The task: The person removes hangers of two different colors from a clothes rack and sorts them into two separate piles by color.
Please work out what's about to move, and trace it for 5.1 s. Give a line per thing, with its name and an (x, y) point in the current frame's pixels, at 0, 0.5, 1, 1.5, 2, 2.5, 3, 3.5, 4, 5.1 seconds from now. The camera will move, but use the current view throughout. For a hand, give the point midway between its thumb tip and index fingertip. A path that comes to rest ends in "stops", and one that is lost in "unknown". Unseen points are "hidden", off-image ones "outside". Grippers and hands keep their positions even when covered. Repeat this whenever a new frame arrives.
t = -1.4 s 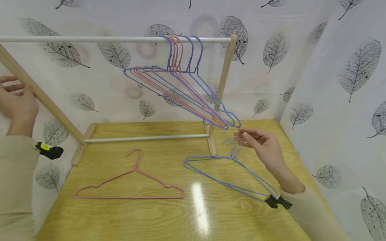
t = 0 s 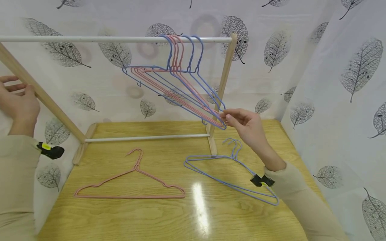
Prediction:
blue hanger with small hooks: (172, 87) (167, 88) (165, 89) (165, 88) (168, 87) (172, 87) (177, 113) (181, 147) (187, 168) (223, 166)
right hand: (224, 115) (213, 120) (199, 121) (193, 115) (196, 112) (205, 115) (219, 137) (223, 165) (224, 181) (258, 179)

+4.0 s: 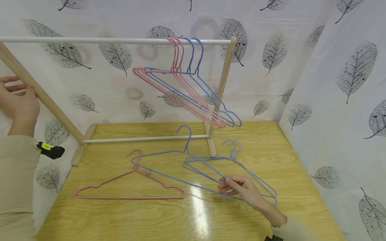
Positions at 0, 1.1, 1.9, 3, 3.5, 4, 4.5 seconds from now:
blue hanger with small hooks: (187, 169) (223, 166) (232, 172) (229, 174) stops
right hand: (224, 182) (258, 179) (265, 182) (264, 164) (246, 147) (230, 129) (223, 117)

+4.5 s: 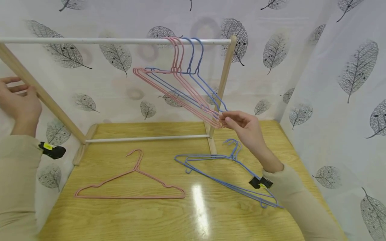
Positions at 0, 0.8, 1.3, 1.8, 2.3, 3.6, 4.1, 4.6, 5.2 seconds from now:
pink wire hanger: (176, 88) (173, 89) (171, 89) (169, 89) (170, 90) (152, 126) (145, 154) (135, 176) (133, 182)
right hand: (224, 117) (210, 119) (198, 118) (194, 118) (193, 115) (192, 143) (181, 162) (169, 176) (165, 182)

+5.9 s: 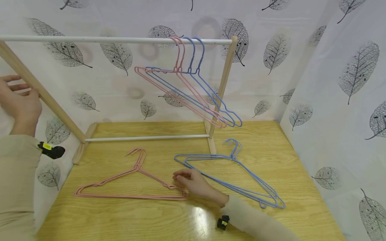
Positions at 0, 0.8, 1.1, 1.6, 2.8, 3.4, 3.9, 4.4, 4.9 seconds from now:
pink wire hanger: (179, 88) (179, 88) (179, 88) (179, 88) (174, 88) (176, 85) (171, 91) (159, 124) (145, 154)
right hand: (174, 177) (198, 138) (210, 120) (214, 107) (198, 114) (201, 111) (203, 119) (193, 142) (180, 164)

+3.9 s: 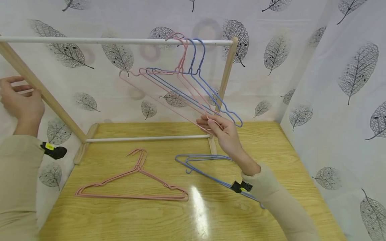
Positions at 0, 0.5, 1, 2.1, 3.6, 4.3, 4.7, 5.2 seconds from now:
pink wire hanger: (172, 91) (160, 124) (146, 154) (135, 183) (137, 187) stops
right hand: (204, 119) (194, 142) (181, 164) (165, 187) (185, 161) (212, 127) (220, 109) (216, 106)

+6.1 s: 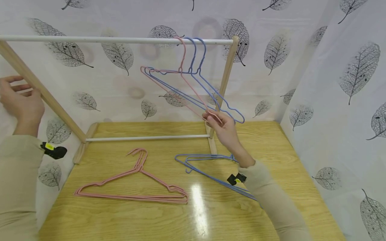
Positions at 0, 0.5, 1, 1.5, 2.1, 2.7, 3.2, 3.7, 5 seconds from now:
pink wire hanger: (182, 89) (179, 90) (182, 84) (173, 95) (153, 139) (140, 173) (135, 182) (138, 184) (138, 186)
right hand: (207, 114) (206, 112) (212, 109) (209, 120) (190, 153) (175, 175) (166, 185) (167, 186) (192, 151)

